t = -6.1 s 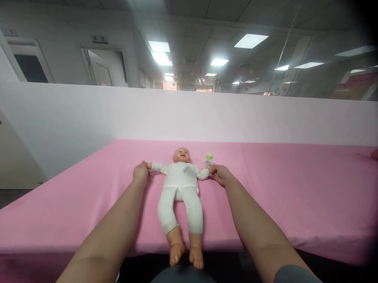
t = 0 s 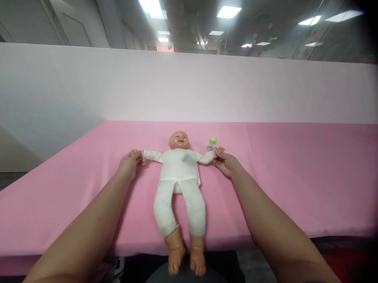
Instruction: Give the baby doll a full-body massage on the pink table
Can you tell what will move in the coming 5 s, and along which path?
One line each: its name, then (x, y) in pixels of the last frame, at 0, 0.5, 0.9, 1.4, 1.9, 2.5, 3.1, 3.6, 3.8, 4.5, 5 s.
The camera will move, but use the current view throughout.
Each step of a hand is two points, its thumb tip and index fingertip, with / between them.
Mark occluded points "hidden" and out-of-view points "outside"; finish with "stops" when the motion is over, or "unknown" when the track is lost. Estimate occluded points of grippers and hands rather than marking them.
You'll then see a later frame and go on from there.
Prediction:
left hand: (143, 151)/(140, 152) (151, 150)/(148, 149) (168, 165)/(173, 158) (155, 152)/(153, 149) (143, 151)/(142, 152) (169, 168)/(173, 161) (152, 153)/(149, 151) (145, 154)/(143, 153) (148, 151)/(146, 151) (167, 169)/(173, 163) (149, 153)/(146, 151)
right hand: (217, 151)/(217, 150) (210, 151)/(215, 141) (191, 166)/(184, 160) (206, 156)/(207, 147) (216, 154)/(218, 152) (193, 167)/(186, 163) (212, 153)/(214, 147) (218, 154)/(218, 150) (212, 152)/(219, 143) (194, 169)/(187, 166) (215, 154)/(218, 150)

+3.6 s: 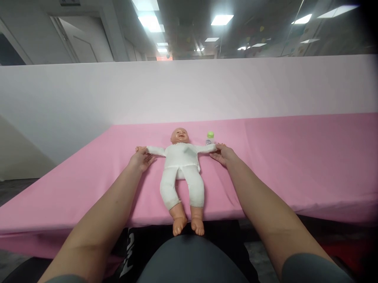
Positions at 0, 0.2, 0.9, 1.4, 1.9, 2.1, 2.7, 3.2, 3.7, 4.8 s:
left hand: (150, 149)/(148, 149) (153, 146)/(150, 146) (169, 160)/(175, 155) (153, 148)/(150, 147) (148, 148)/(149, 149) (151, 144)/(152, 145) (170, 161)/(175, 153) (161, 149)/(160, 147) unknown
right hand: (215, 146)/(216, 143) (209, 144)/(215, 136) (193, 159)/(187, 157) (212, 146)/(215, 142) (217, 145)/(218, 144) (210, 142)/(214, 137) (194, 160)/(185, 157) (200, 147)/(199, 142) (215, 144)/(214, 144) (194, 160)/(186, 157)

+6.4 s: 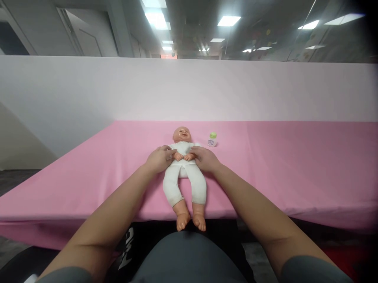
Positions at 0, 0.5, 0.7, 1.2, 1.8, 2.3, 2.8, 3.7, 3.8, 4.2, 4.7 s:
left hand: (171, 159)/(177, 151) (163, 145)/(161, 144) (154, 146)/(152, 145) (151, 146)/(148, 146) (171, 159)/(176, 155) (173, 153)/(172, 151) (152, 145)/(149, 145) (152, 149)/(143, 144) (153, 150)/(144, 144) (157, 154)/(150, 150) (178, 180)/(176, 163)
right hand: (195, 158)/(188, 153) (206, 143)/(208, 139) (217, 142)/(221, 140) (215, 149)/(221, 145) (194, 157)/(189, 156) (196, 154)/(194, 150) (215, 149)/(221, 144) (208, 147)/(209, 146) stops

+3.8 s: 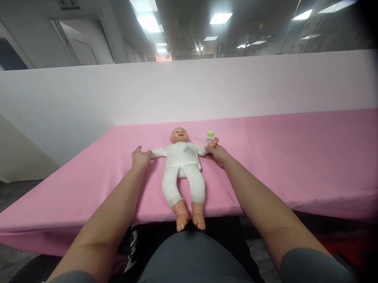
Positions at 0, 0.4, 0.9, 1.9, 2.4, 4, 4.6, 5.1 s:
left hand: (151, 153)/(142, 147) (156, 156)/(149, 153) (176, 181)/(174, 164) (179, 208)/(185, 199) (173, 163)/(174, 151) (177, 208)/(181, 194) (170, 182)/(170, 168) (173, 160)/(171, 149)
right hand: (205, 147)/(205, 146) (205, 146)/(206, 146) (204, 148)/(206, 147) (205, 147)/(207, 145) (192, 152)/(187, 146) (211, 148)/(221, 143) (202, 147)/(206, 136) (191, 155)/(186, 149)

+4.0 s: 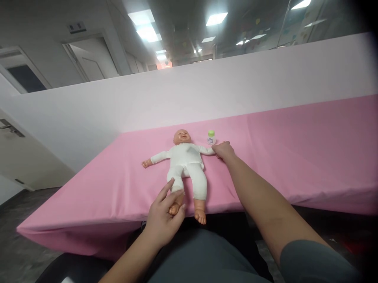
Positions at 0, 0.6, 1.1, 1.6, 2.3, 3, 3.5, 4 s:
left hand: (181, 205)/(184, 191) (172, 180)/(173, 168) (176, 160)/(173, 150) (169, 174)/(166, 160) (165, 191)/(159, 174) (175, 159)/(174, 153) (172, 164)/(171, 157) (166, 204)/(166, 185)
right hand: (213, 147)/(223, 142) (204, 146)/(207, 136) (193, 155)/(188, 150) (205, 143)/(207, 137) (215, 140)/(218, 140) (193, 154)/(188, 148) (197, 150)/(195, 143) (217, 148)/(222, 144)

